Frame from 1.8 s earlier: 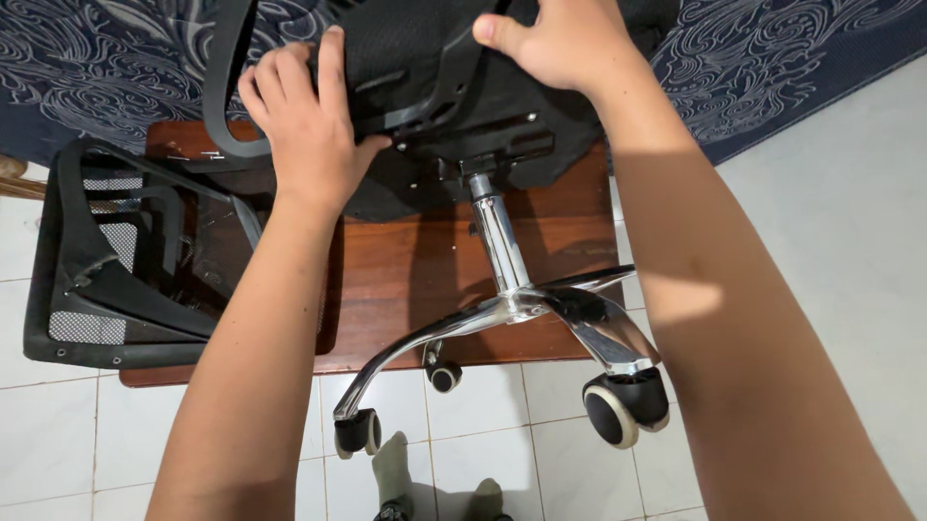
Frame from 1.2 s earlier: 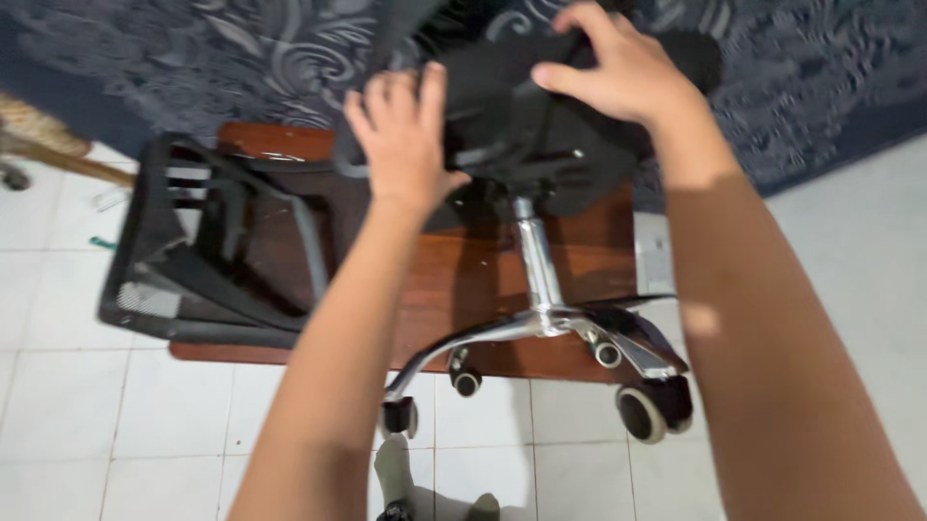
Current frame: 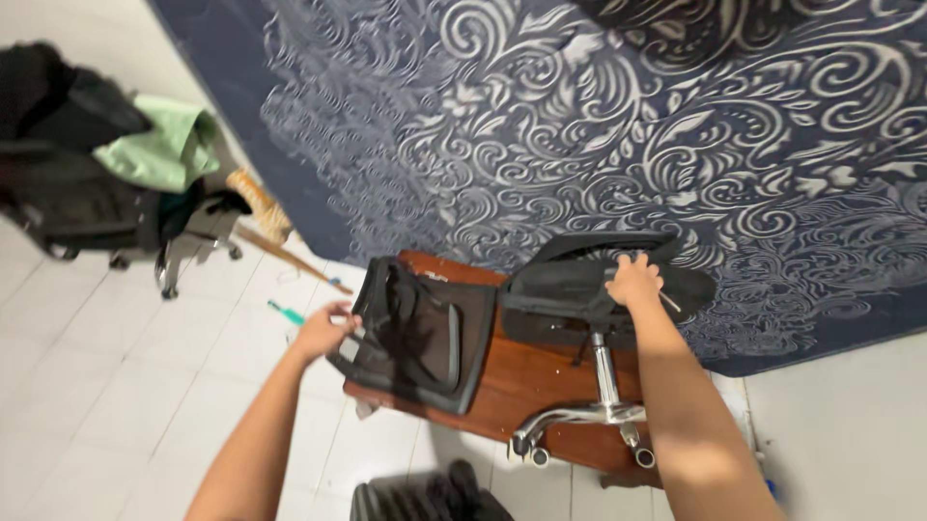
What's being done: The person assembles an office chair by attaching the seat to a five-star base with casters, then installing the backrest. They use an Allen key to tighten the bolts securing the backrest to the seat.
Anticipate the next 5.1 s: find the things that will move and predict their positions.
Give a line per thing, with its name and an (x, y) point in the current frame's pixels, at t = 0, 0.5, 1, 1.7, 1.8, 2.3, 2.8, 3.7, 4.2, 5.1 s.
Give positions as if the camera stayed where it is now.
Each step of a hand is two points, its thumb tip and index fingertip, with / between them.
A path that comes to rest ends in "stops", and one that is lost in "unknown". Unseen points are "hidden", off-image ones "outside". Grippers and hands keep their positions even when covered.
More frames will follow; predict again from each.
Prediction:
black loop armrest: (594, 268) (566, 267) (566, 267) (566, 267) (566, 267) (566, 267) (566, 267) (566, 267) (593, 259) (596, 274)
silver Allen key: (669, 301) (538, 300) (456, 299) hidden hidden hidden hidden hidden hidden hidden
small silver bolt: hidden hidden hidden (402, 281) (387, 277) (393, 281) (396, 256) (504, 333) (576, 317) (590, 324)
left hand: (358, 321)/(349, 306) (363, 311)/(360, 300) (377, 285)/(379, 277) (375, 284)/(375, 277) (383, 283)/(383, 274) (379, 275)/(383, 276) (384, 251)/(390, 252) (504, 332)/(503, 328) (540, 324)/(565, 259) (555, 327)/(598, 274)
right hand: (608, 285)/(619, 260) (484, 279)/(483, 265) (468, 304)/(471, 301) (409, 284)/(411, 286) (395, 280)/(395, 282) (427, 269)/(421, 260) (433, 266)/(444, 235) (508, 339)/(512, 337) (579, 325)/(581, 321) (568, 309)/(591, 314)

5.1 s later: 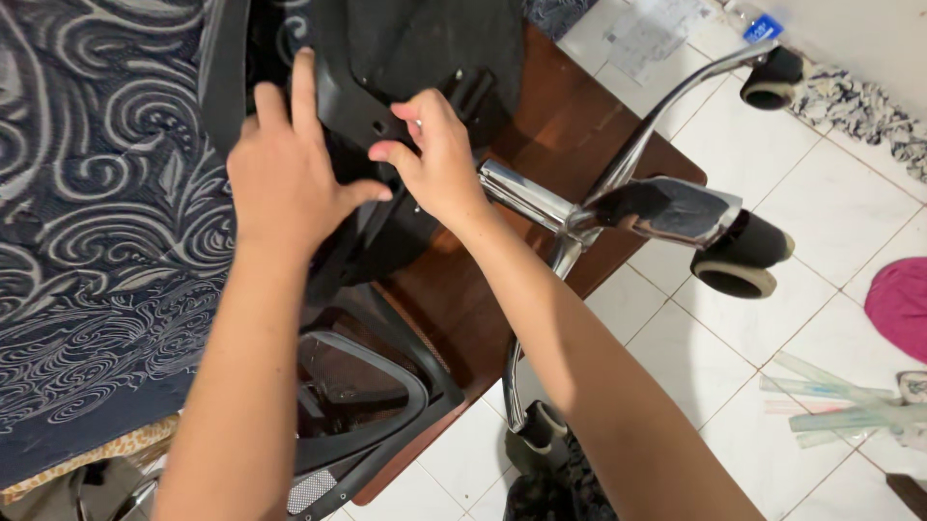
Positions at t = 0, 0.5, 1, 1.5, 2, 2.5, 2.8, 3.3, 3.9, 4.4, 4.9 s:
black loop armrest: (282, 58) (271, 79) (265, 96) (257, 85) (241, 106) (248, 115) (245, 108) (243, 109) (242, 116) (247, 123) (246, 128)
small silver bolt: (417, 126) (414, 134) (411, 141) (408, 148) (391, 167) (397, 174) (390, 174) hidden hidden hidden (383, 195)
left hand: (382, 196)/(296, 52) (358, 147)/(293, 63) (359, 156)/(292, 68) (381, 179)/(304, 89) (377, 185)/(310, 94) (394, 189)/(324, 105) (391, 190)/(322, 108) (383, 197)/(325, 112) (386, 203)/(329, 116) stops
right hand: (369, 150)/(401, 114) (366, 160)/(393, 117) (374, 172)/(392, 128) (380, 175)/(385, 132) (398, 173)/(402, 169) (395, 177)/(400, 167) (390, 176)/(396, 168) (377, 174)/(401, 167) (384, 177)/(402, 188) (384, 186)/(401, 192) (381, 191)/(398, 191)

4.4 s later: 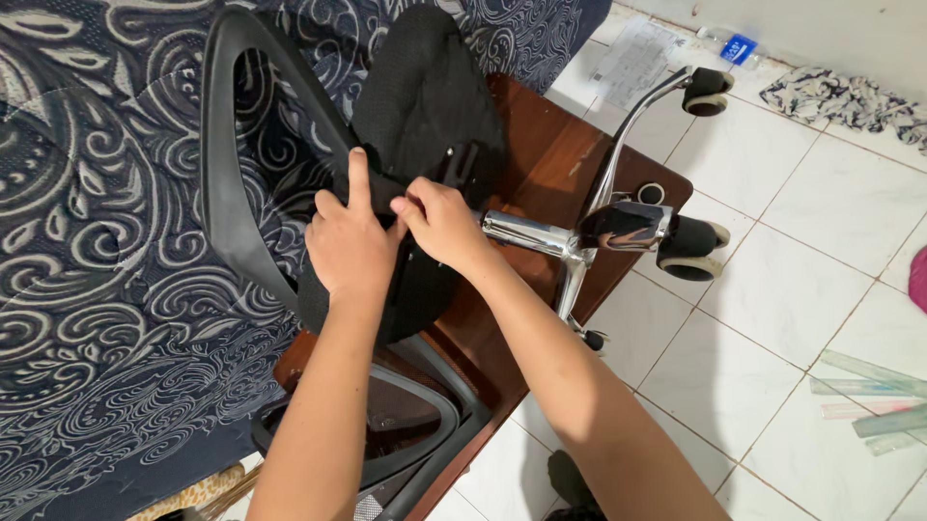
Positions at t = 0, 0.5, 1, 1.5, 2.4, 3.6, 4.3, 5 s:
black loop armrest: (282, 152) (282, 156) (275, 155) (276, 156) (290, 142) (273, 158) (285, 175) (285, 177)
silver Allen key: (482, 200) (479, 195) (465, 207) (450, 219) (457, 202) (450, 193) (449, 198) (444, 199)
small silver bolt: hidden (398, 205) (399, 198) (399, 198) (417, 184) (406, 178) stops
left hand: (400, 219)/(353, 146) (400, 219)/(352, 147) (399, 218)/(349, 144) (402, 213)/(359, 138) (415, 205)/(373, 127) (406, 199)/(363, 123) stops
right hand: (397, 201)/(413, 206) (396, 204)/(411, 203) (431, 193)/(424, 184) (478, 188)/(491, 191) (496, 222)/(496, 225) (491, 211)/(484, 205) (499, 188)/(491, 193) (486, 215)/(483, 213)

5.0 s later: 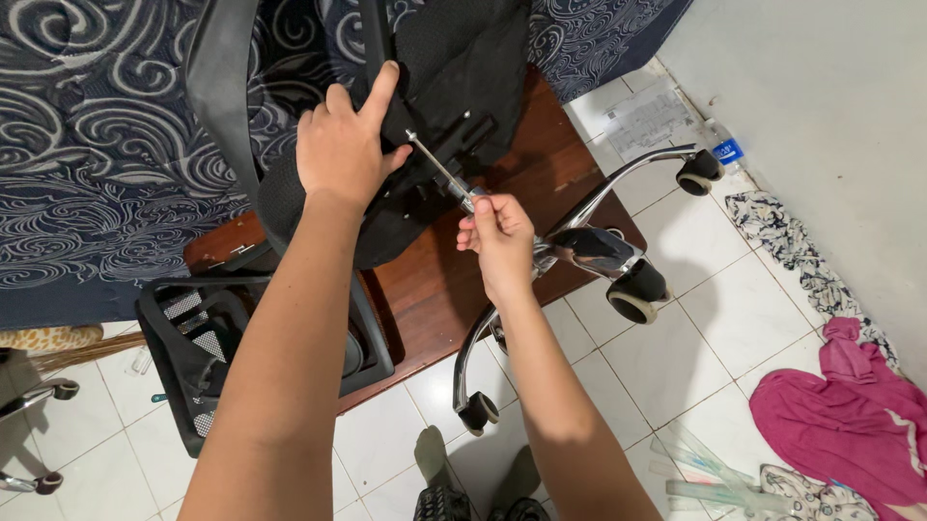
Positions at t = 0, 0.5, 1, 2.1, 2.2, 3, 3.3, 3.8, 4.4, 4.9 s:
right hand: (477, 200)/(474, 197) (493, 186)/(484, 181) (481, 193)/(482, 193) (474, 202)/(475, 199) (475, 198)/(477, 196) (490, 188)/(487, 187) (486, 200)/(485, 197) (474, 206)/(476, 206) (502, 182)/(496, 182) (481, 198)/(484, 201)

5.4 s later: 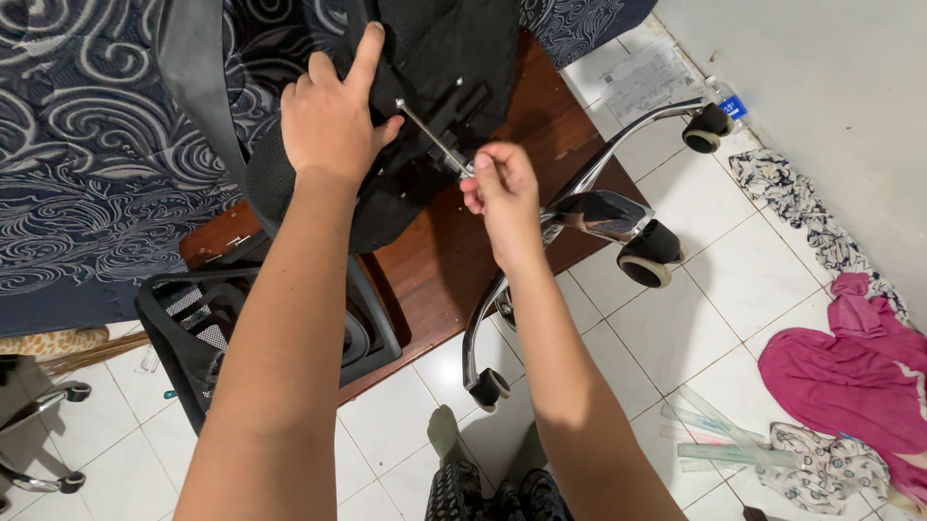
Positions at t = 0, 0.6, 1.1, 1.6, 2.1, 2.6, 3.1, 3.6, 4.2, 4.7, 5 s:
right hand: (482, 161)/(479, 164) (479, 167)/(480, 168) (482, 164)/(474, 169) (487, 176)/(488, 162) (483, 171)/(472, 171) (504, 150)/(493, 153) (479, 170)/(475, 170) (481, 158)/(477, 160) (466, 177)/(472, 174) (471, 166)/(469, 163) (468, 165)/(466, 169)

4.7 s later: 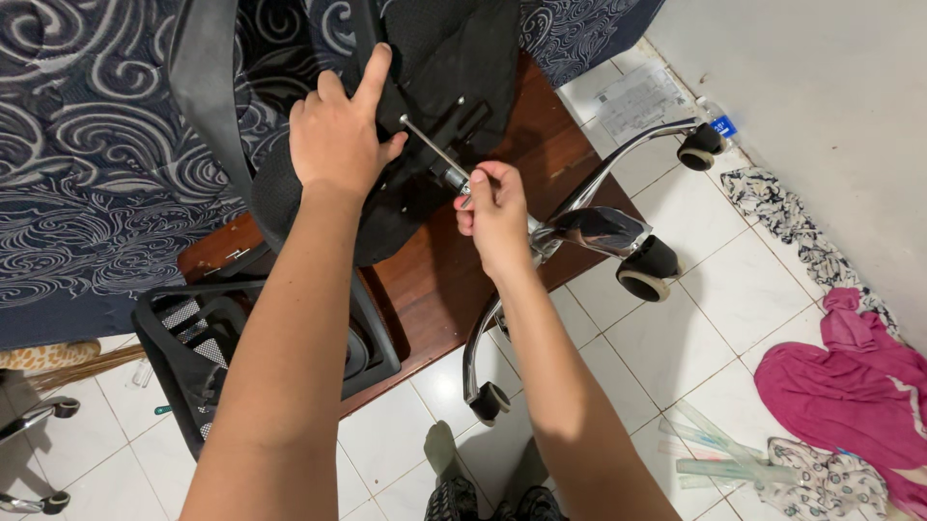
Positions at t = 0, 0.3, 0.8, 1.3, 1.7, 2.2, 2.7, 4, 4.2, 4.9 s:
black loop armrest: (277, 69) (277, 68) (282, 61) (279, 61) (282, 62) (271, 61) (260, 62) (206, 175) stops
silver Allen key: (439, 151) (438, 153) (436, 154) (440, 163) (434, 160) (439, 163) (445, 175) (327, 394) (252, 424) (233, 365)
small silver bolt: (404, 119) (402, 120) (403, 121) (400, 125) (398, 127) (400, 128) (389, 139) hidden hidden hidden
left hand: (396, 139)/(380, 42) (397, 141)/(380, 42) (397, 145)/(383, 49) (397, 149)/(384, 52) (396, 150)/(382, 52) (393, 151)/(383, 55) (389, 172)/(346, 47) outside outside (28, 496)/(25, 453)
right hand: (477, 173)/(475, 170) (474, 172)/(472, 176) (485, 179)/(470, 175) (469, 190)/(472, 177) (477, 181)/(475, 167) (500, 169)/(480, 167) (495, 185)/(477, 189) (358, 386)/(356, 385) (272, 411)/(276, 408) (223, 343)/(224, 339)

